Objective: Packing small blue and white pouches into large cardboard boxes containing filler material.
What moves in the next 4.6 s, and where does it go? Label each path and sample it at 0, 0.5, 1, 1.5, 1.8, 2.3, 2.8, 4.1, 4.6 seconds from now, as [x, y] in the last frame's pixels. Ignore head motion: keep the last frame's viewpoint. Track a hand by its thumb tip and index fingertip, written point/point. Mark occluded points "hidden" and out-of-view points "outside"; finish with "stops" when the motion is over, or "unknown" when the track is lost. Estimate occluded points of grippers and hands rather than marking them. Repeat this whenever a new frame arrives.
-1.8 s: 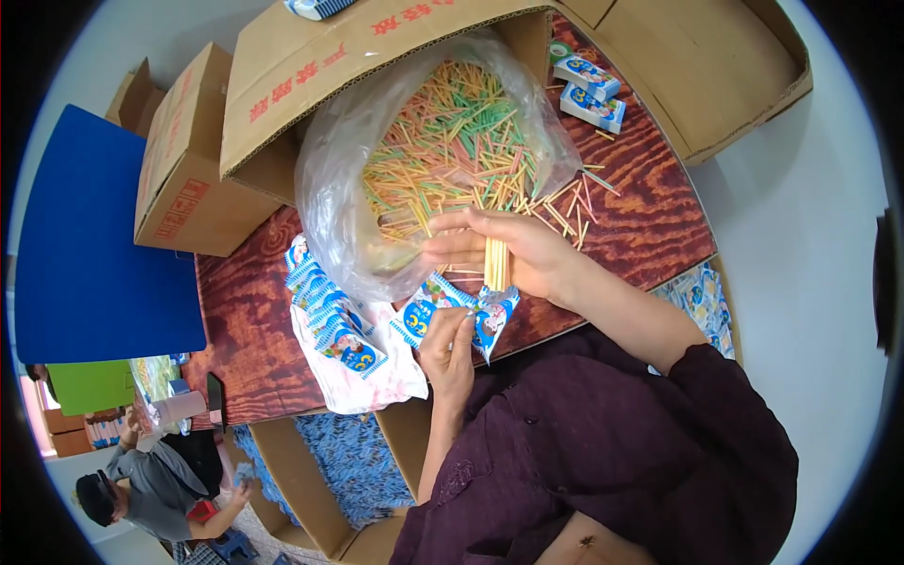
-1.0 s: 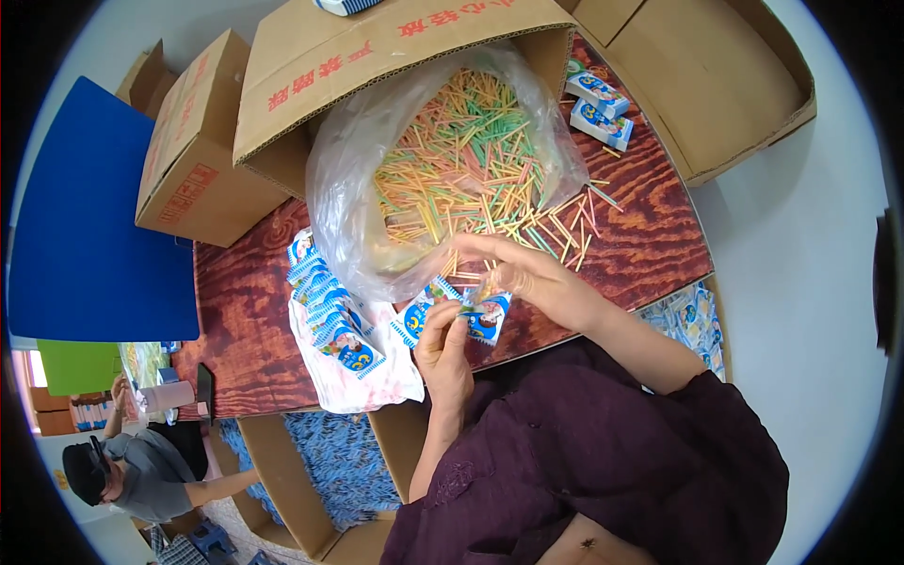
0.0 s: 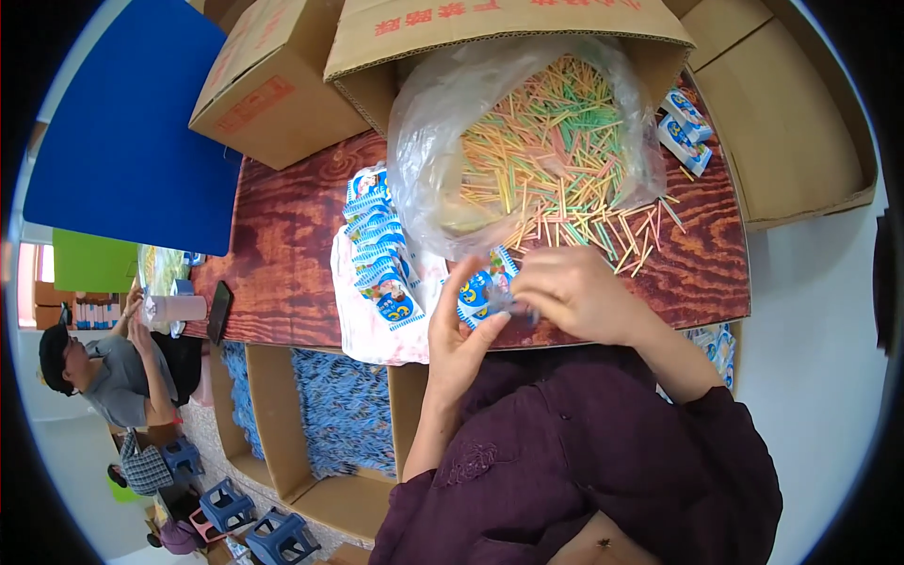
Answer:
blue and white pouch: [508, 301] [398, 304] stops
blue and white pouch: [482, 285] [482, 285] [494, 279] [481, 274] [508, 289] [516, 277] [503, 279] stops
bundle of pink and green candy sticks: hidden hidden hidden hidden hidden hidden hidden [591, 102] [592, 143]
left hand: [499, 311]/[475, 264] [366, 296]/[366, 293] [481, 284]/[470, 271] [460, 290]/[460, 288] [490, 302]/[485, 305] [501, 291]/[498, 291] [493, 293]/[491, 295] [486, 295]/[483, 296] [485, 295]/[481, 301]
right hand: [526, 294]/[526, 286] [547, 293]/[530, 282] [587, 271]/[573, 267] [554, 279]/[546, 269] [512, 293]/[518, 284] [546, 212]/[547, 215] [539, 130]/[566, 124] [574, 115]/[571, 112] [581, 148]/[564, 143]

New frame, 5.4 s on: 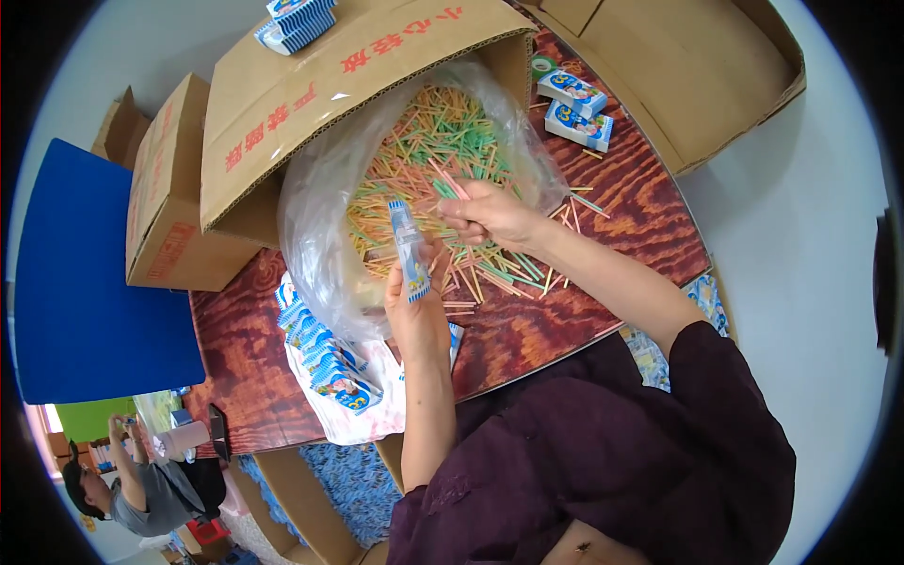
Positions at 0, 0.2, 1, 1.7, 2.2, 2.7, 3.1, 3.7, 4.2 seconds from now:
blue and white pouch: [408, 250] [403, 259] [402, 318] [424, 341] [421, 346] [504, 346] [528, 343] [446, 293] [451, 326]
bundle of pink and green candy sticks: [452, 189] [448, 190] [488, 305] [501, 337] [507, 332] [512, 325] [516, 318] [521, 309] [538, 319]
left hand: [406, 264]/[416, 244] [398, 272]/[410, 249] [400, 328]/[410, 318] [427, 355]/[435, 344] [419, 362]/[427, 351] [487, 360]/[486, 355] [504, 352]/[502, 347] [435, 317]/[435, 314] [441, 338]/[447, 330]
right hand: [437, 203]/[443, 215] [433, 212]/[427, 212] [467, 324]/[475, 317] [485, 348]/[488, 344] [482, 347]/[483, 334] [478, 355]/[467, 321] [489, 362]/[466, 318] [494, 327]/[486, 311] [501, 317]/[497, 300]

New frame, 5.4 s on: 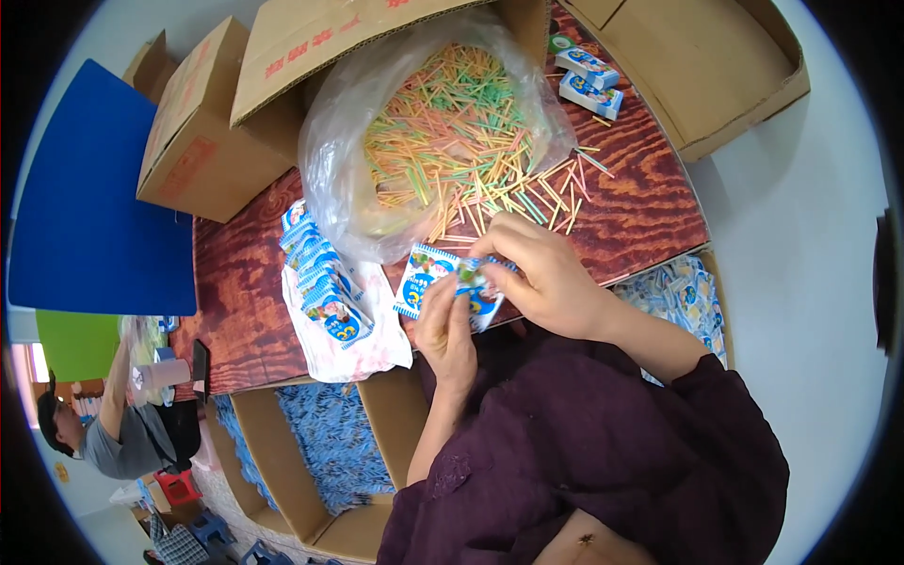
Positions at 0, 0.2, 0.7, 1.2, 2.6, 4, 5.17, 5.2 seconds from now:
blue and white pouch: [480, 291] [486, 306] [425, 333] [344, 329] stops
blue and white pouch: [422, 281] [422, 281] [422, 281] [422, 281] [403, 269] [448, 250] [439, 130] [441, 133]
left hand: [456, 298]/[453, 280] [484, 304]/[483, 280] [414, 327]/[412, 313] [323, 317]/[309, 323] [391, 281]/[388, 270] [438, 261]/[439, 263] [430, 141]/[438, 144] [433, 142]/[441, 147]
right hand: [485, 275]/[475, 251] [492, 286]/[484, 285] [490, 299]/[475, 279] [526, 308]/[516, 300] [424, 256]/[421, 238] [478, 107]/[484, 104] [453, 170]/[451, 169] [454, 172]/[449, 168]

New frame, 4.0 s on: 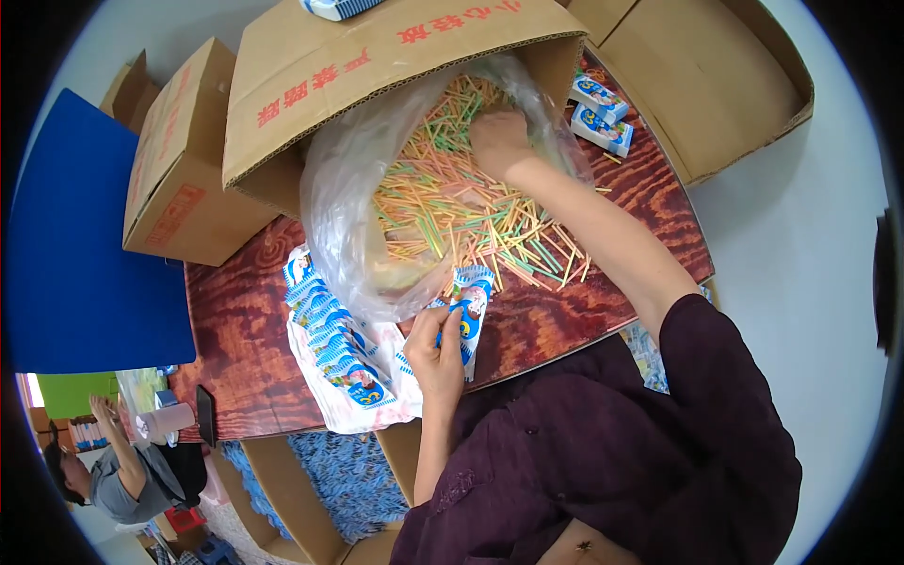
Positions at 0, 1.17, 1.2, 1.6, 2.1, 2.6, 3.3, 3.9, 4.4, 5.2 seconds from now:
blue and white pouch: [462, 304] [448, 178] [451, 180] [444, 196] [429, 227] [504, 258] [426, 321] [535, 324] [423, 256] [496, 335]
bundle of mostly green candy sticks: hidden [484, 218] [485, 218] [487, 240] [486, 239] [498, 274] [512, 318] [517, 319] [521, 319] [509, 295]
left hand: [453, 315]/[453, 317] [439, 189]/[447, 192] [442, 190]/[450, 194] [437, 202]/[444, 203] [431, 236]/[438, 231] [496, 265]/[500, 268] [422, 331]/[428, 315] [511, 325]/[510, 320] [422, 280]/[426, 277] [481, 334]/[481, 329]
right hand: [481, 141]/[487, 137] [465, 221]/[461, 219] [467, 224]/[460, 218] [461, 247]/[455, 241] [465, 256]/[468, 259] [471, 299]/[472, 296] [488, 334]/[494, 325] [490, 326]/[483, 306] [494, 332]/[493, 318] [499, 238]/[468, 266]

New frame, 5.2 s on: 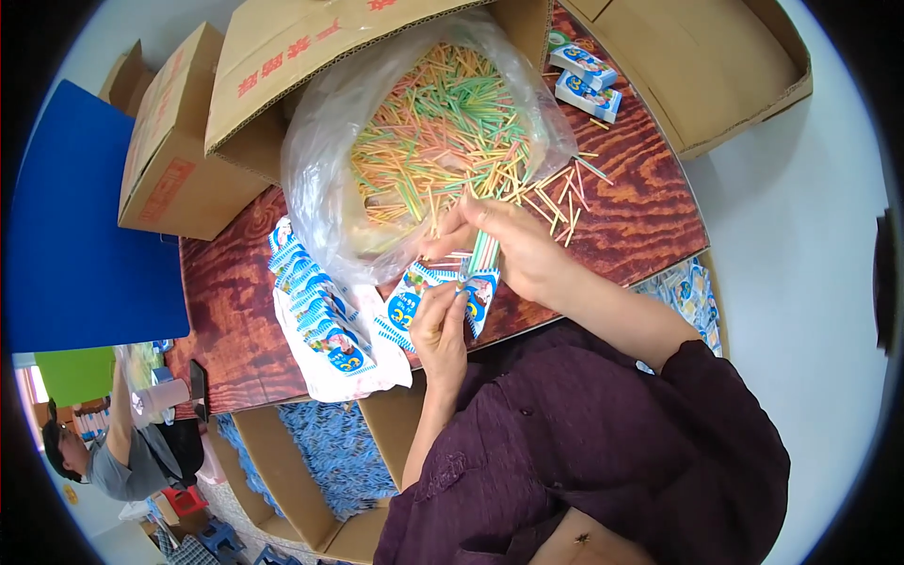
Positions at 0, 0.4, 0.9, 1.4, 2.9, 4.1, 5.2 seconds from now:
blue and white pouch: [476, 299] [478, 300] [461, 325] [344, 354] stops
bundle of mostly green candy sticks: [484, 254] [463, 290] hidden hidden hidden hidden hidden
blue and white pouch: [408, 304] [408, 304] [408, 304] [408, 304] [407, 298] [471, 302] [432, 299]
left hand: [462, 299]/[462, 293] [462, 302]/[461, 292] [458, 322]/[456, 309] [320, 351]/[316, 348] [406, 295]/[395, 293] [466, 316]/[465, 313] [424, 312]/[421, 306]
right hand: [473, 195]/[443, 224] [477, 273]/[442, 250] [476, 320]/[440, 287] [482, 307]/[466, 294] [474, 322]/[460, 310] [480, 163]/[482, 158] [465, 95]/[466, 99]

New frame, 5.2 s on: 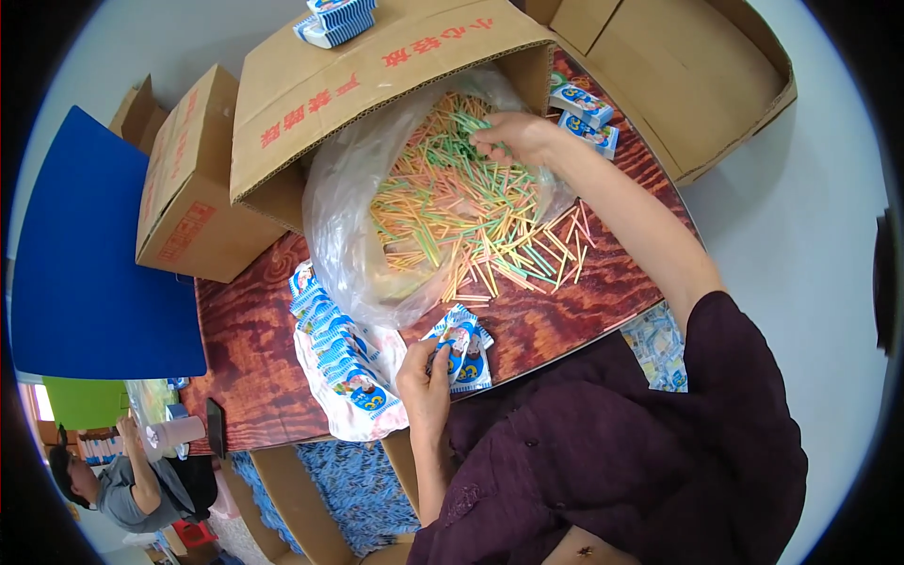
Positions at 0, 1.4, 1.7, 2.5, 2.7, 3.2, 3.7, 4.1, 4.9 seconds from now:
blue and white pouch: [452, 339] [429, 308] [417, 328] [419, 331] [414, 335] [417, 332] [420, 335] [425, 338] [498, 344]
bundle of green and yellow candy sticks: [480, 136] [522, 304] [524, 322] [493, 223] [514, 200] [520, 250] [515, 301] [516, 315] [528, 281]
left hand: [444, 351]/[440, 346] [426, 331]/[427, 327] [414, 347]/[414, 345] [416, 349]/[419, 344] [412, 352]/[414, 349] [417, 351]/[421, 346] [415, 356]/[420, 347] [418, 356]/[423, 350] [484, 353]/[482, 347]
right hand: [473, 141]/[475, 145] [496, 315]/[502, 303] [505, 335]/[509, 322] [509, 226]/[503, 222] [506, 205]/[505, 202] [497, 237]/[497, 245] [489, 309]/[489, 308] [488, 324]/[488, 324] [517, 226]/[484, 246]

